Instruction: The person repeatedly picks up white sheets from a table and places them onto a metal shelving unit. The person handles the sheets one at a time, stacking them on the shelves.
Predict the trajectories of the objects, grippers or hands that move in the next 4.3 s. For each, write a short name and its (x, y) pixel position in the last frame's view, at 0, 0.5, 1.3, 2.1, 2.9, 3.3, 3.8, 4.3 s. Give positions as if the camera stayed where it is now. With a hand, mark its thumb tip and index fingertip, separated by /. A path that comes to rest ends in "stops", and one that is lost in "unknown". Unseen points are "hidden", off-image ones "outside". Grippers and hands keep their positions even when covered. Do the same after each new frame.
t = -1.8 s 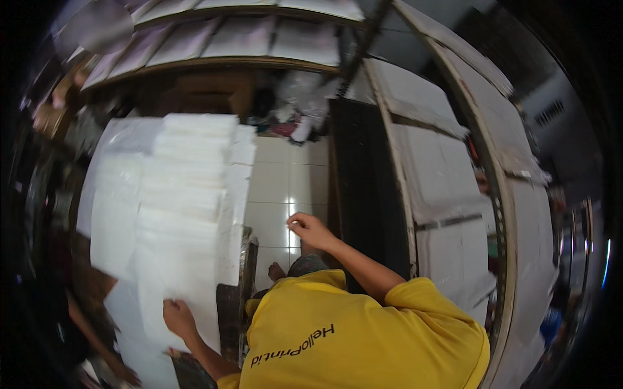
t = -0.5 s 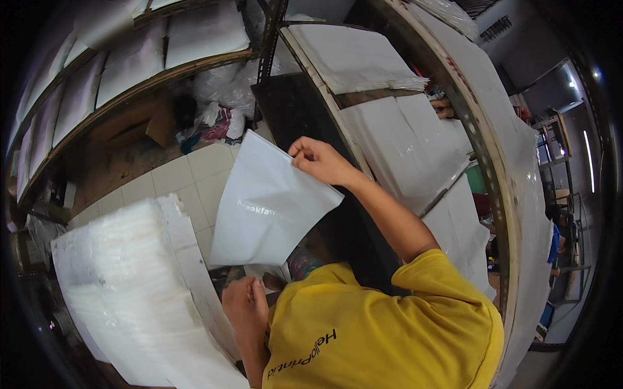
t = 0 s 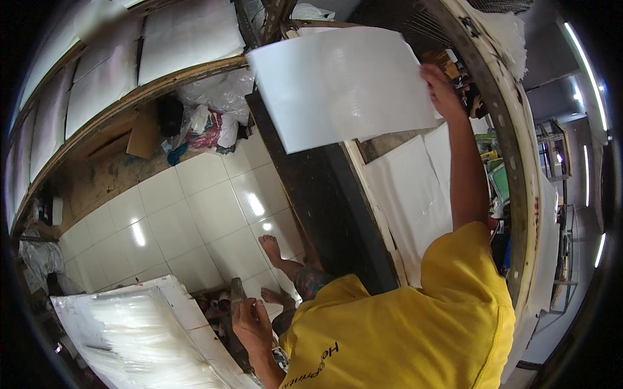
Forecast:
translucent white printed plastic sheet: (346, 88) (370, 86) (366, 86) hidden (381, 82) (381, 82) (381, 82) hidden
translucent white printed plastic sheet: hidden hidden hidden outside outside outside (274, 282) (340, 79)
left hand: (259, 303)/(255, 303) (254, 291)/(252, 290) (257, 294)/(254, 292) outside outside (243, 366)/(242, 372) (303, 326)/(296, 324) (220, 312)/(215, 312)
right hand: (422, 76)/(420, 69) (450, 105)/(451, 107) (448, 110)/(449, 114) (221, 113)/(216, 109) (204, 319)/(197, 315) (227, 367)/(221, 351) (318, 218)/(315, 208) (405, 78)/(408, 69)

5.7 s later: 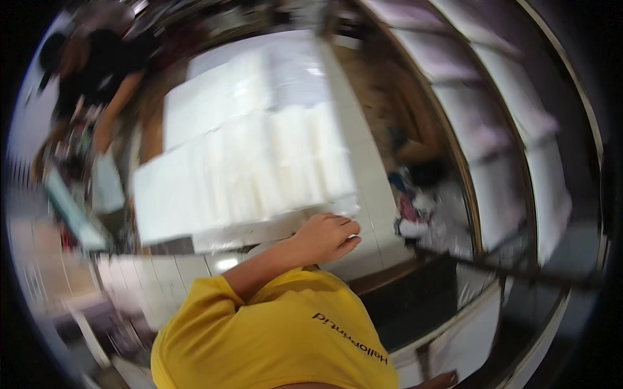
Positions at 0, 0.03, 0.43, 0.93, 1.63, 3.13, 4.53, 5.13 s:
translucent white printed plastic sheet: (107, 183) (107, 183) (107, 183) (131, 201) (340, 99) (526, 90) (504, 209) (518, 192)
left hand: (355, 240)/(351, 235) (353, 234)/(348, 229) (201, 173)/(192, 169) (179, 212)/(176, 212) (323, 164)/(325, 159) (414, 169)/(407, 164) (404, 171)/(399, 166) (401, 192)/(395, 187)
right hand: (451, 364)/(457, 369) (454, 363)/(461, 369) (490, 226)/(489, 225) (436, 166)/(435, 166) (375, 159)/(375, 127) (552, 94)/(549, 91) (548, 255)/(549, 257) (560, 212)/(560, 213)

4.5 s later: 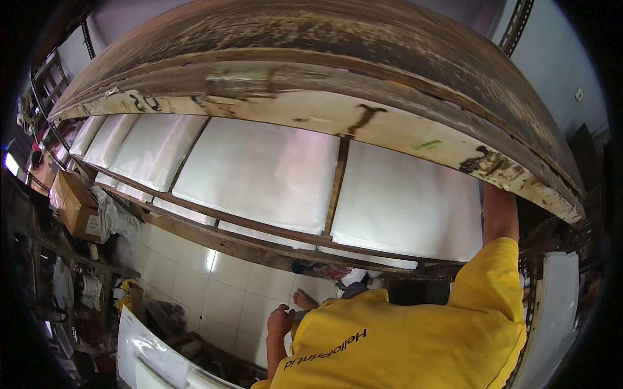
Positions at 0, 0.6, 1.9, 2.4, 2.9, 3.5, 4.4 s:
translucent white printed plastic sheet: (407, 199) (398, 189) hidden hidden hidden hidden hidden
left hand: (293, 311)/(287, 308) (310, 320)/(303, 318) outside/(343, 388) (352, 372)/(354, 371) (342, 380)/(342, 378) (351, 366)/(351, 364) outside
right hand: (490, 163)/(492, 163) (460, 128)/(462, 127) (260, 376)/(262, 373) outside (268, 386)/(269, 383) (261, 355)/(261, 351) (273, 302)/(275, 297)

